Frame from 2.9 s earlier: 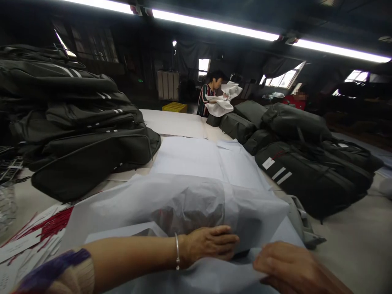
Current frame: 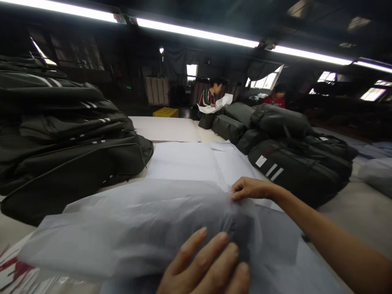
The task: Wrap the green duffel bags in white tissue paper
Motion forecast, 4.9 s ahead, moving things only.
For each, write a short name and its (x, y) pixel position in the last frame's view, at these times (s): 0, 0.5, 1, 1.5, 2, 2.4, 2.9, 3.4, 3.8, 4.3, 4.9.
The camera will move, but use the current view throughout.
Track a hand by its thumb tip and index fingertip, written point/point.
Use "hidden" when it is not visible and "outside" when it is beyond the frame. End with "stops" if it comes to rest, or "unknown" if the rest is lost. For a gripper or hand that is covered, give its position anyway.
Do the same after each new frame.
green duffel bag in white tissue wrapping: (168, 233) (171, 229) (175, 229) (188, 228) (186, 230) (194, 225) (206, 215) (205, 230) (195, 232) (191, 234) (171, 230)
right hand: (232, 200)/(238, 202) (233, 200)/(234, 199) (279, 222)/(259, 189) (287, 209)/(280, 211) (289, 210)/(277, 205) (296, 218)/(273, 204) (286, 216)/(273, 217) (282, 215)/(275, 216) (281, 214)/(273, 215) (243, 207)/(236, 188) (232, 198)/(233, 198)

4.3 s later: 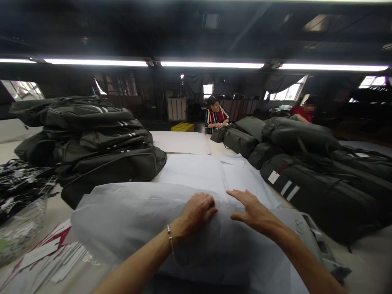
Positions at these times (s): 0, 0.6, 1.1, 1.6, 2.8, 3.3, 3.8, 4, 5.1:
green duffel bag in white tissue wrapping: (184, 233) (171, 229) (174, 209) (171, 210) (188, 225) (175, 227) (199, 233) (198, 230) (190, 227)
small piece of clear tape: hidden hidden hidden hidden hidden hidden hidden (233, 218) (219, 205)
left hand: (215, 211)/(213, 209) (213, 206)/(212, 203) (209, 202)/(219, 197) (224, 234)/(227, 213) (229, 236)/(228, 214) (228, 237)/(226, 215) (238, 248)/(230, 219) stops
right hand: (233, 215)/(228, 196) (224, 205)/(226, 206) (222, 207)/(222, 203) (219, 203)/(222, 198) (338, 251)/(336, 254) (348, 272)/(353, 283) unknown

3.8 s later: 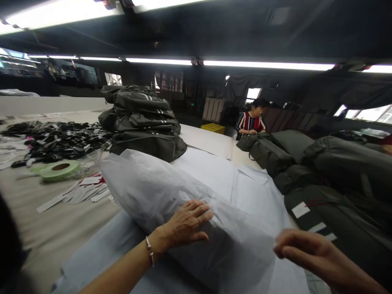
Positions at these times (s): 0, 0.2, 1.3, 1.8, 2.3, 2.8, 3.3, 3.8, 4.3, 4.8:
green duffel bag in white tissue wrapping: (184, 216) (184, 213) (179, 208) (161, 200) (140, 191) (144, 180) (152, 187) (156, 191) (157, 195) (149, 188)
small piece of clear tape: hidden (216, 215) (211, 202) hidden hidden hidden hidden hidden hidden hidden

